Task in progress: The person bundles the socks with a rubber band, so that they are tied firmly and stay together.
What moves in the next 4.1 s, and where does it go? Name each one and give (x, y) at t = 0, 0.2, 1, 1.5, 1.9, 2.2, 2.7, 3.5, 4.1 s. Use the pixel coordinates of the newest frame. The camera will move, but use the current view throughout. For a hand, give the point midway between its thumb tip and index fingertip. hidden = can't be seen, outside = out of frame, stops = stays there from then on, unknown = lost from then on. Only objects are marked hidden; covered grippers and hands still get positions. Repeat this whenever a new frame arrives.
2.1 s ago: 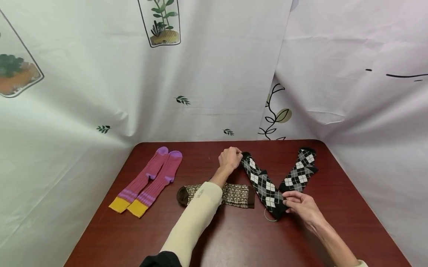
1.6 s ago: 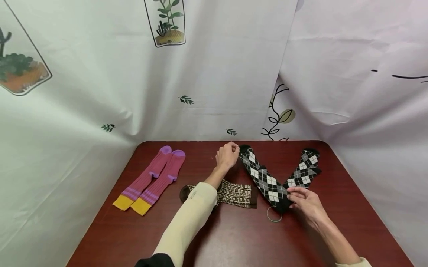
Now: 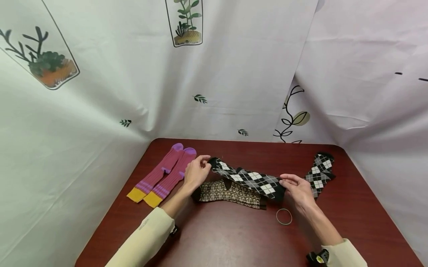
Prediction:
black argyle sock: (245, 179) (241, 180) (233, 185) (231, 189) stops
left hand: (206, 161) (202, 167) (189, 182) (187, 190) stops
right hand: (278, 180) (275, 179) (265, 181) (264, 183) (264, 184) (266, 187) stops

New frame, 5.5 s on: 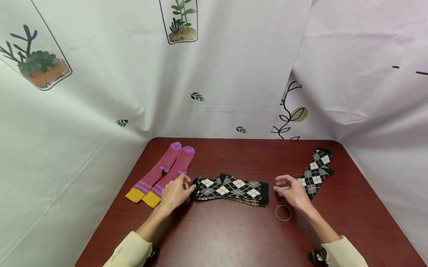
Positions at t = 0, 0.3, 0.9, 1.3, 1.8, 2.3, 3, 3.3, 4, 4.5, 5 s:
black argyle sock: (316, 172) (316, 172) (316, 172) (316, 172) (316, 172) (315, 173) (313, 174) (312, 175) (306, 182) (305, 188) (305, 193)
left hand: (189, 186) (190, 188) (190, 180) (196, 175) (208, 174) (218, 176) (233, 179) (242, 181) (276, 191) (287, 182) (287, 173)
right hand: (274, 186) (280, 184) (293, 183) (304, 184) (310, 188) (308, 191) (306, 195) (305, 195) (303, 201) (306, 207) (310, 214)

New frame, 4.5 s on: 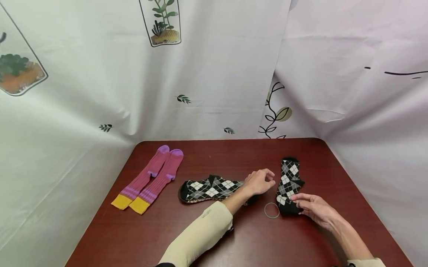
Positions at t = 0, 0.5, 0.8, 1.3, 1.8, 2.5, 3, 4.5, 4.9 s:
black argyle sock: (290, 185) (291, 190) (290, 190) (290, 191) (291, 192) (295, 193) (297, 195) (274, 194) (270, 193)
left hand: (274, 180) (274, 171) (276, 168) (280, 168) (279, 169) (280, 165) (280, 165) (246, 164) (240, 169)
right hand: (292, 203) (296, 210) (296, 212) (298, 213) (297, 210) (301, 212) (308, 216) (304, 205) (301, 199)

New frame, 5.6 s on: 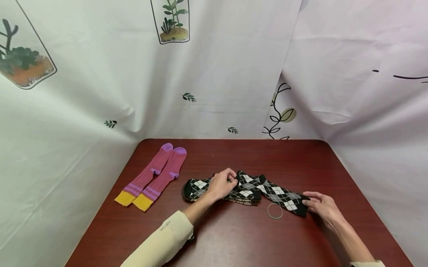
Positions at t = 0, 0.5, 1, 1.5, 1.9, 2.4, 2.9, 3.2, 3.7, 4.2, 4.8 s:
black argyle sock: (271, 191) (272, 190) (273, 187) (265, 180) (250, 180) (233, 180) (223, 182) (222, 184) stops
left hand: (234, 181) (234, 185) (232, 181) (221, 176) (205, 179) (185, 184) (175, 187) (176, 192) (181, 188) (181, 185) (185, 182)
right hand: (303, 200) (305, 202) (310, 191) (304, 183) (287, 179) (268, 177) (256, 180) stops

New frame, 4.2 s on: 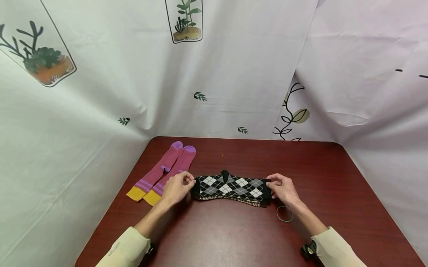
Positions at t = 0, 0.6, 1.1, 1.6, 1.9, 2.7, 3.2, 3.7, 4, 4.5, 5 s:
right hand: (266, 183) (265, 183) (263, 187) (255, 192) (257, 193) (260, 187) (267, 189) (266, 192) (266, 191) (266, 188) (266, 187)

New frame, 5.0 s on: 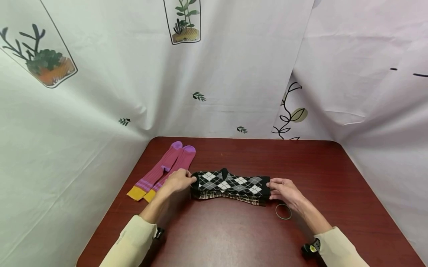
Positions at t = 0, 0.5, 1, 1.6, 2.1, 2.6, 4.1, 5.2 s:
pink sock with yellow cuff: (176, 168) (176, 168) (176, 168) (176, 168) (176, 168) (176, 168) (180, 186) (183, 190)
left hand: (188, 182) (187, 184) (192, 178) (193, 182) (188, 178) (160, 182) (165, 202) (173, 207)
right hand: (266, 186) (264, 190) (264, 184) (259, 189) (261, 187) (264, 175) (191, 222) (186, 222)

